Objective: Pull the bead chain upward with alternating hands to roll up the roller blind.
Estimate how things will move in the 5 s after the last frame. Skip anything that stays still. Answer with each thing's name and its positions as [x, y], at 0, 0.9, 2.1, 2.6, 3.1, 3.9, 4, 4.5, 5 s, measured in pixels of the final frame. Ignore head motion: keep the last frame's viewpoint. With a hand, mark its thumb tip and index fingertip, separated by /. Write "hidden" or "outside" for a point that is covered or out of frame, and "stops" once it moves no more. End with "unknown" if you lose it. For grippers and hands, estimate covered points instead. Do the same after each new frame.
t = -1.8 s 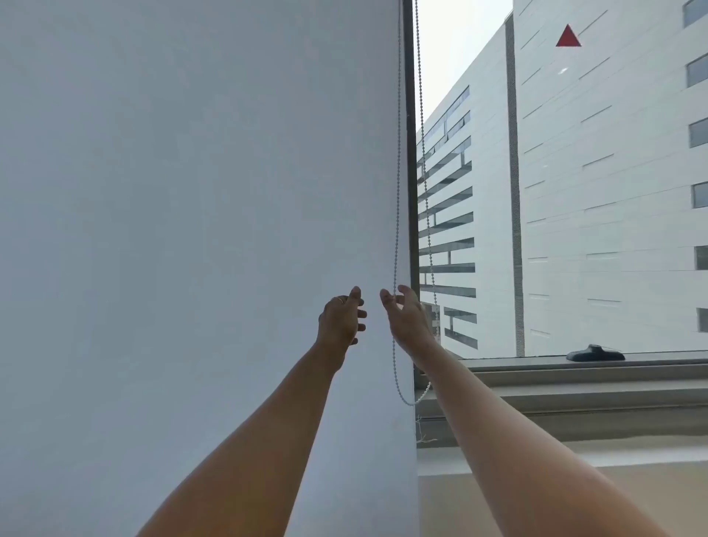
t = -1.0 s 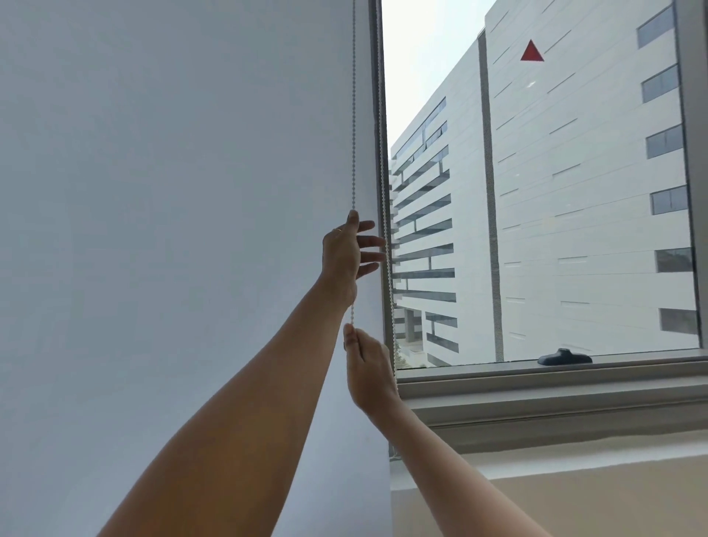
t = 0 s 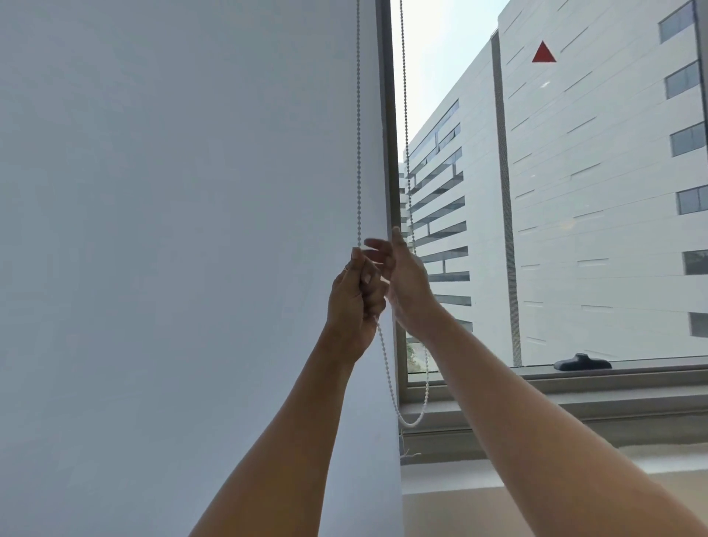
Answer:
white bead chain loop: [360, 227] [370, 242] [340, 266] [324, 211] [340, 247] [336, 207] [335, 205] [339, 241] [337, 274]
gray roller blind: [196, 266] [178, 263] [159, 262] [154, 258] [148, 266] [156, 273] [155, 270] [165, 264] [169, 269]
left hand: [356, 250]/[366, 285] [331, 224]/[373, 239] [325, 157]/[345, 160] [320, 226]/[337, 229] [336, 282]/[351, 293] [316, 183]/[352, 192] [321, 154]/[355, 166] [335, 194]/[354, 206] [333, 195]/[342, 209]
right hand: [392, 231]/[363, 246] [367, 157]/[360, 186] [337, 285]/[336, 315] [366, 232]/[344, 211] [340, 146]/[326, 174] [333, 215]/[318, 238] [334, 217]/[321, 245] [335, 315]/[340, 347] [337, 339]/[341, 367]

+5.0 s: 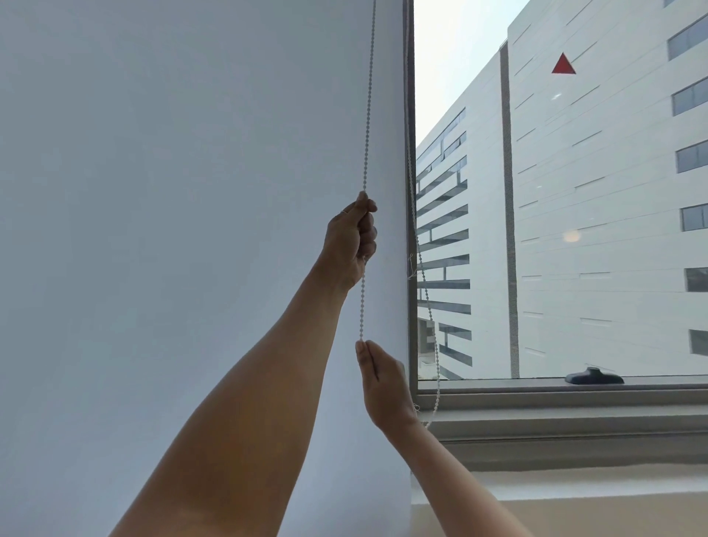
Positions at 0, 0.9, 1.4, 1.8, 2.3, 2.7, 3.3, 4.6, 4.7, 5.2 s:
white bead chain loop: [363, 277] [345, 237] [363, 258] [377, 271] [362, 209] [360, 239] [372, 255] [365, 190] [361, 204] [362, 242]
gray roller blind: [204, 266] [200, 263] [202, 263] [208, 260] [215, 252] [212, 242] [207, 230] [206, 216] [206, 211] [207, 192]
left hand: [362, 197]/[372, 212] [340, 261]/[349, 279] [355, 286]/[366, 304] [354, 257]/[388, 274] [354, 151]/[378, 164] [364, 155]/[381, 165] [356, 188]/[373, 201] [343, 164]/[374, 178] [346, 153]/[373, 172] [361, 167]/[379, 176]
right hand: [359, 344]/[363, 372] [379, 224]/[350, 241] [369, 169]/[358, 191] [377, 165]/[372, 193] [363, 220]/[352, 243] [359, 258]/[362, 287] [398, 215]/[369, 227] [365, 189]/[344, 216] [360, 206]/[345, 241] [358, 279]/[361, 316]

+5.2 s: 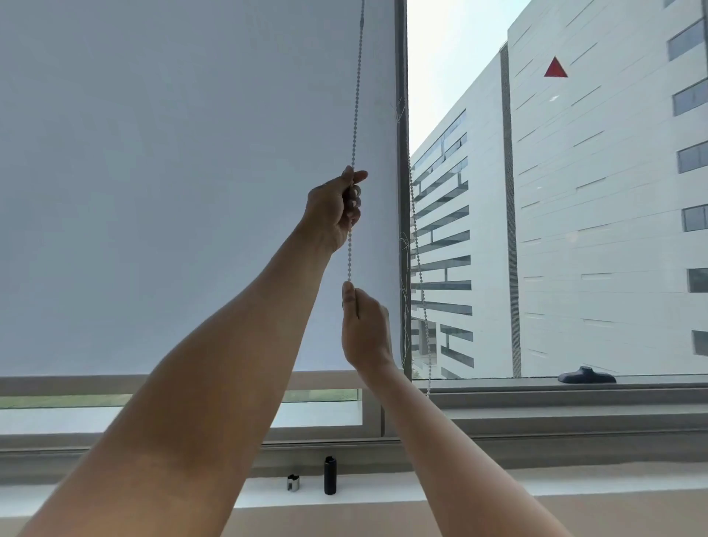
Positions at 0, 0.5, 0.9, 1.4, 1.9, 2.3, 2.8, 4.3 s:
white bead chain loop: [350, 244] [362, 237] [349, 213] [362, 242] [343, 248] [348, 245] [357, 210] [358, 251]
gray roller blind: [199, 197] [193, 193] [190, 180] [189, 182] [183, 179] [182, 171] [181, 151] [189, 150]
left hand: [349, 171]/[367, 180] [343, 163]/[359, 170] [346, 225]/[359, 233] [355, 248]/[366, 257] [317, 187]/[349, 196] [360, 108]/[377, 115] [358, 219]/[370, 224] [359, 269]/[370, 275]
right hand: [346, 280]/[348, 316] [365, 256]/[339, 267] [366, 159]/[345, 163] [372, 164]/[363, 180] [356, 169]/[347, 184] [357, 162]/[351, 179] [358, 266]/[355, 283] [360, 163]/[351, 189]

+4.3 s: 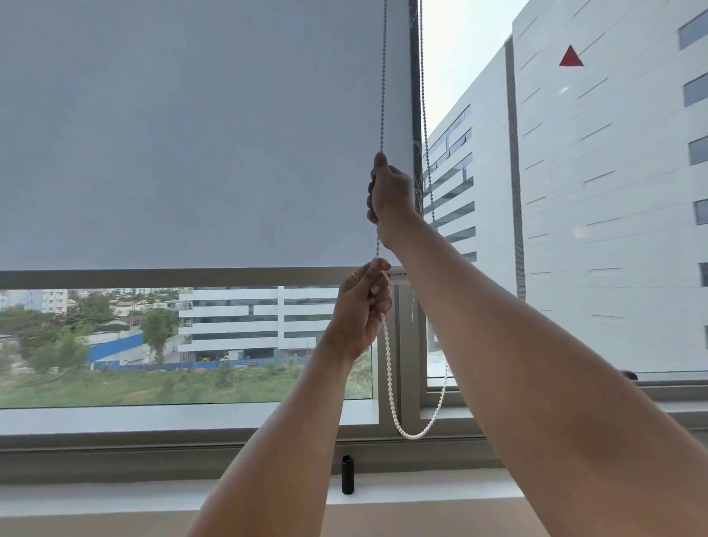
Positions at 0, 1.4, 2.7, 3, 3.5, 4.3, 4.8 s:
white bead chain loop: [378, 246] [363, 241] [363, 240] [374, 251] [363, 197] [357, 267] [359, 266]
gray roller blind: [206, 144] [211, 115] [200, 95] [200, 95] [192, 90] [201, 72] [194, 65]
left hand: [378, 264]/[391, 270] [362, 164]/[385, 176] [360, 256]/[371, 269] [367, 267]/[379, 280] [365, 282]/[380, 289] [357, 188]/[370, 197] [348, 195]/[362, 204]
right hand: [379, 155]/[371, 182] [359, 270]/[363, 307] [375, 183]/[358, 194] [378, 168]/[368, 195] [361, 200]/[362, 236] [353, 274]/[360, 307] [357, 277]/[346, 312]

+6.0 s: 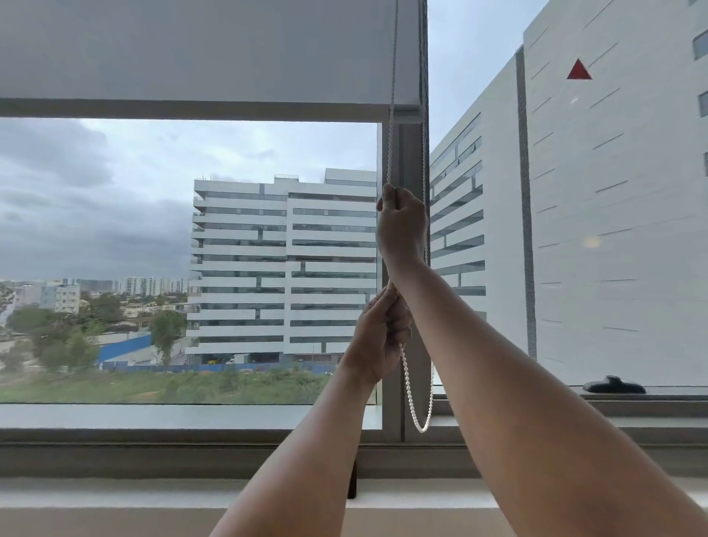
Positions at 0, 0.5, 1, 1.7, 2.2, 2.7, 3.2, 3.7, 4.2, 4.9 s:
white bead chain loop: [389, 221] [379, 232] [368, 263] [365, 234] [394, 255] [401, 221] [381, 227] [367, 263] [352, 203] [367, 228]
gray roller blind: [210, 60] [215, 51] [212, 36] [215, 27] [221, 27] [229, 28] [229, 20] hidden hidden hidden
left hand: [397, 287]/[400, 301] [359, 215]/[390, 225] [376, 190]/[390, 202] [360, 257]/[371, 270] [390, 278]/[401, 290] [405, 285]/[416, 297] [357, 188]/[383, 193] [373, 174]/[379, 195] [350, 212]/[352, 236] [363, 240]/[367, 261]
right hand: [390, 185]/[378, 208] [379, 248]/[361, 257] [365, 290]/[363, 314] [390, 261]/[366, 262] [398, 180]/[386, 198] [403, 182]/[387, 203] [380, 237]/[366, 257] [366, 292]/[359, 310] [355, 318]/[356, 343] [374, 174]/[362, 188]

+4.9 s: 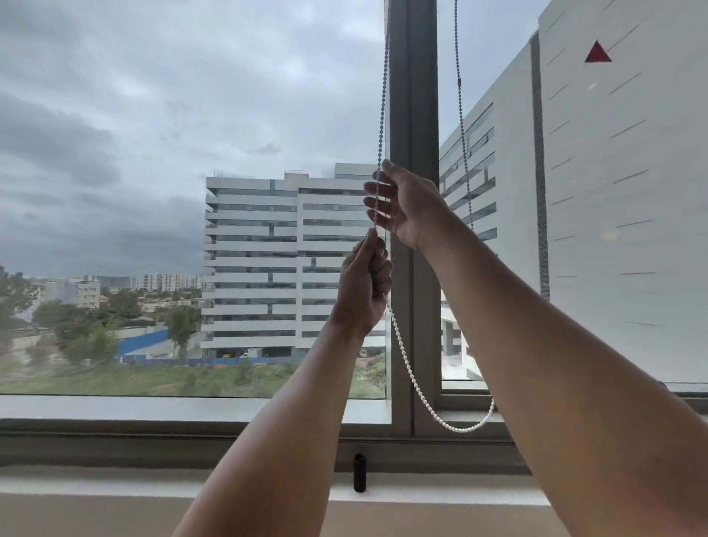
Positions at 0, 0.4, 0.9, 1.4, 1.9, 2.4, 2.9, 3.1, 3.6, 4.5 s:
white bead chain loop: [375, 221] [386, 234] [386, 220] [363, 251] [359, 208] [355, 223] [380, 253] [381, 255] [373, 225] [349, 206]
left hand: [372, 234]/[376, 256] [389, 246]/[391, 261] [366, 265]/[402, 282] [366, 175]/[384, 183] [362, 218]/[370, 227] [353, 233]/[366, 240] [380, 265]/[391, 279] [384, 266]/[389, 281] [353, 221]/[378, 224] [348, 211]/[362, 219]
right hand: [382, 166]/[370, 180] [389, 159]/[376, 184] [385, 226]/[379, 258] [361, 294]/[362, 325] [361, 322]/[363, 352] [395, 227]/[367, 240] [382, 166]/[367, 184] [384, 169]/[369, 187] [371, 242]/[357, 251] [358, 279]/[339, 296]

